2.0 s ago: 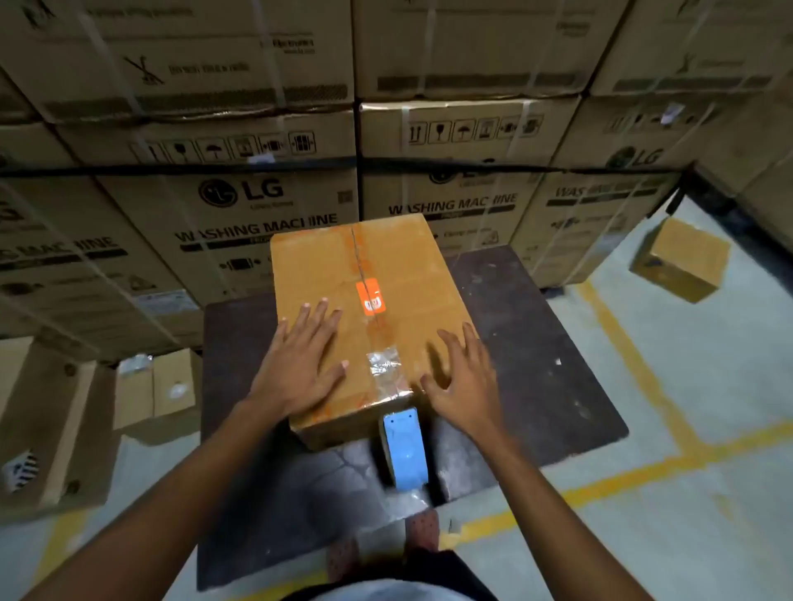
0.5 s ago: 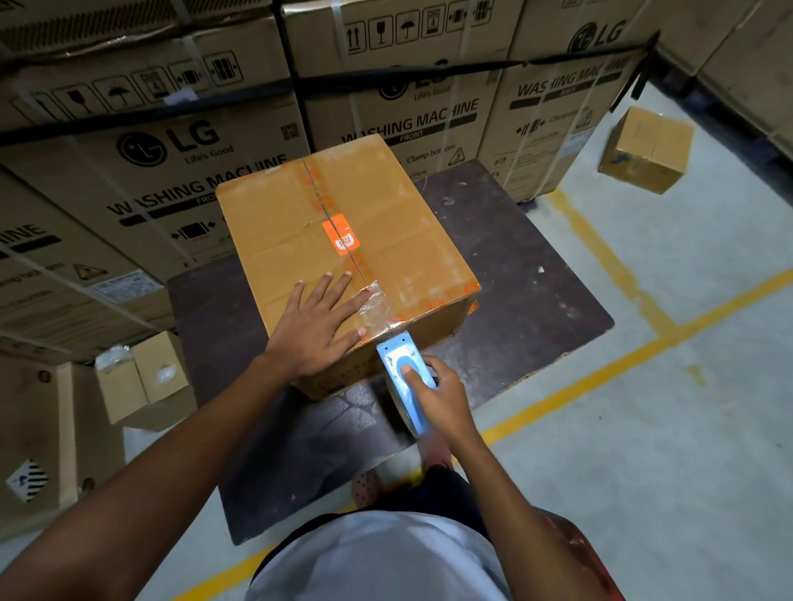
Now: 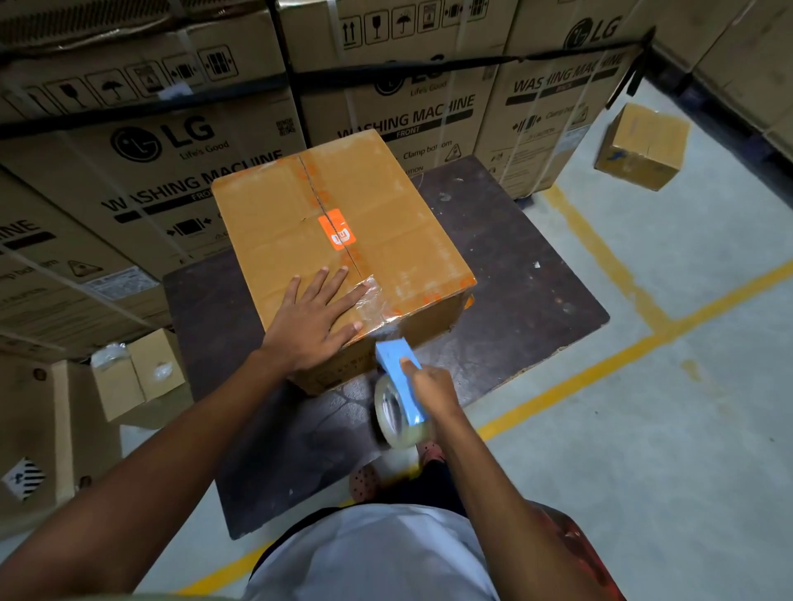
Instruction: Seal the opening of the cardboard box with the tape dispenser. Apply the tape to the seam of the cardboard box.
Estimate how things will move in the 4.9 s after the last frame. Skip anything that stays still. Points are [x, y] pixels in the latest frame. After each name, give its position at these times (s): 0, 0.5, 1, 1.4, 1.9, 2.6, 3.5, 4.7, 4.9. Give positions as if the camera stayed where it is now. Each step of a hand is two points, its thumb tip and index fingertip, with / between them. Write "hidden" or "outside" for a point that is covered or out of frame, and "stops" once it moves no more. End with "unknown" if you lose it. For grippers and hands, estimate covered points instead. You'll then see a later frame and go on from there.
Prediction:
blue tape dispenser with clear tape roll: [401, 394] [420, 387] [437, 376] [446, 352] [402, 308] [369, 311] [358, 280] [365, 270] [363, 270]
left hand: [359, 319]/[364, 280] [383, 327]/[368, 276] [391, 323]/[371, 271] [374, 320]/[362, 272] [345, 263]/[352, 230] [334, 262]/[328, 241] [335, 230]/[322, 185] [330, 223]/[307, 194] [327, 221]/[306, 196]
right hand: [401, 361]/[401, 379] [425, 369]/[422, 358] [437, 354]/[437, 349] [438, 334]/[444, 328] [390, 274]/[392, 280] [363, 264]/[341, 290] [358, 239]/[354, 256] [356, 203]/[354, 220] [347, 213]/[348, 222]

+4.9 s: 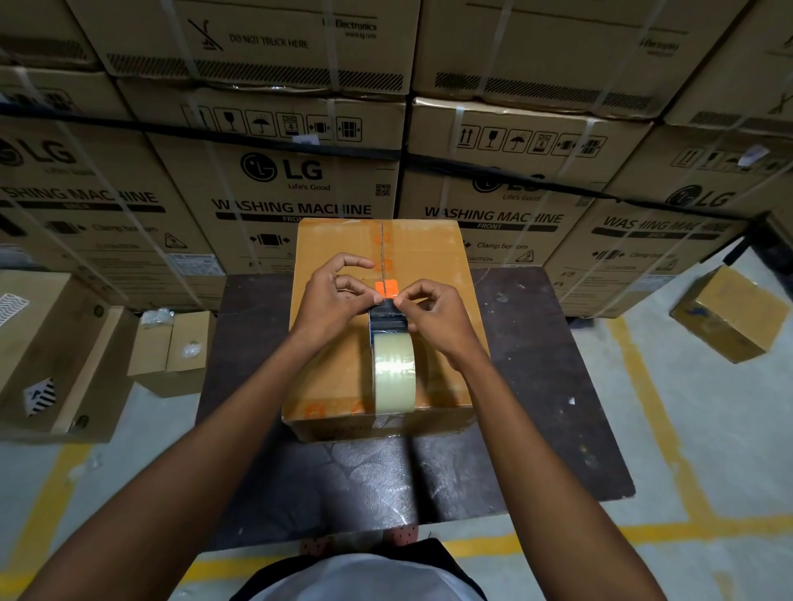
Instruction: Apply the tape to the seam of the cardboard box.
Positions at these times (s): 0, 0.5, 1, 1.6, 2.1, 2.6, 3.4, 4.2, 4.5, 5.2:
left hand: [379, 297]/[370, 269] [377, 362]/[375, 334] [392, 351]/[395, 331] [398, 360]/[400, 341] [395, 394]/[400, 369] [395, 377]/[396, 348] [359, 295]/[360, 282] [377, 289]/[378, 294] [381, 288]/[381, 291] [385, 283]/[387, 286]
right hand: [400, 296]/[398, 303] [402, 298]/[400, 301] [394, 290]/[398, 303] [385, 300]/[395, 302] [383, 287]/[393, 290] [388, 283]/[398, 287] [382, 274]/[390, 275] [409, 269]/[409, 288] [417, 292]/[416, 291] [417, 292]/[415, 290]

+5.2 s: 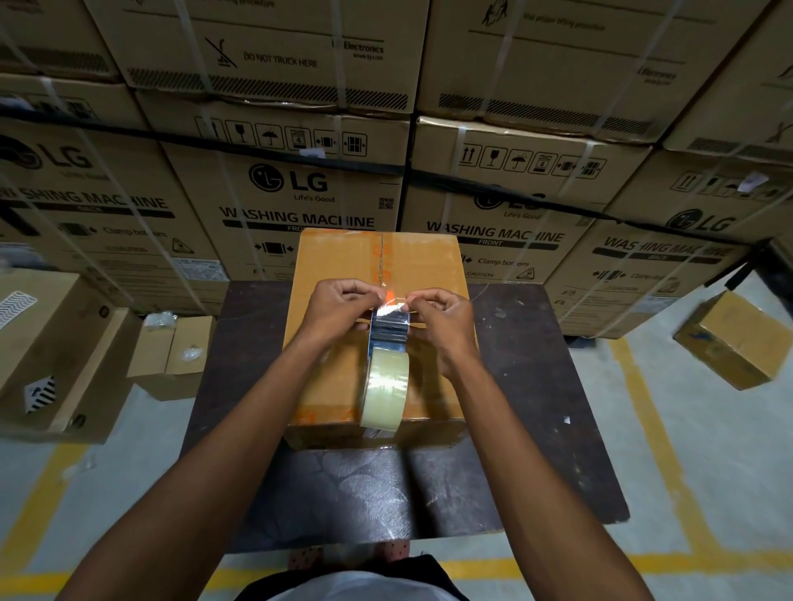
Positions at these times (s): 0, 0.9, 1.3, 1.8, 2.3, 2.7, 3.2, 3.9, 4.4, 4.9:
left hand: [379, 293]/[381, 296] [379, 291]/[386, 286] [380, 292]/[383, 290] [378, 294]/[382, 290] [374, 286]/[385, 290] [382, 293]/[386, 288] [384, 293]/[384, 283] stops

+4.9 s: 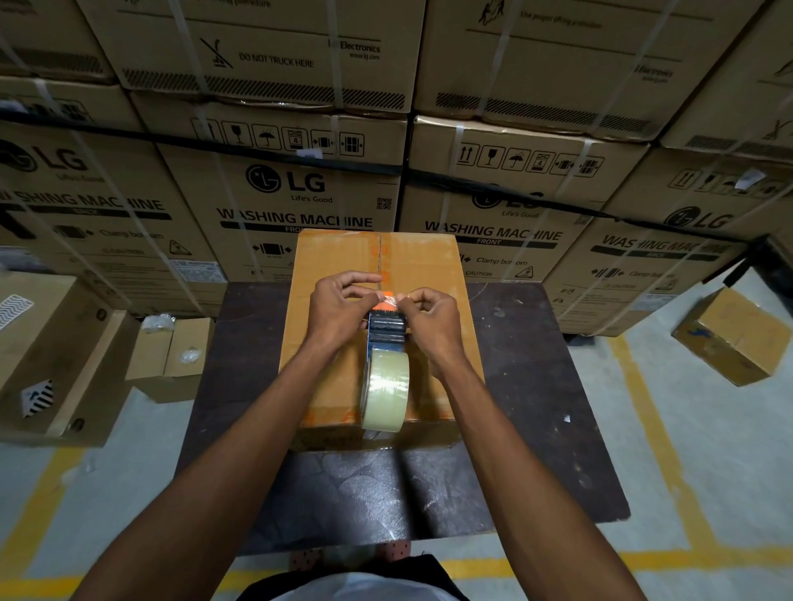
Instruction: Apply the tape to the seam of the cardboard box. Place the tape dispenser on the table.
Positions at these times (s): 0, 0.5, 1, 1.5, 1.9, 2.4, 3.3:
blue tape dispenser with clear tape roll: [387, 372] [388, 370] [387, 371] [385, 369] [381, 368] [412, 368] [515, 373]
left hand: [380, 294]/[379, 279] [380, 293]/[378, 279] [378, 293]/[376, 278] [373, 293]/[370, 274] [375, 292]/[373, 273] [372, 279]/[378, 271] [457, 355]/[435, 318]
right hand: [403, 293]/[398, 307] [409, 291]/[401, 308] [417, 293]/[404, 309] [398, 350]/[398, 335] [385, 366]/[391, 340] [418, 363]/[421, 342] [521, 367]/[518, 358]

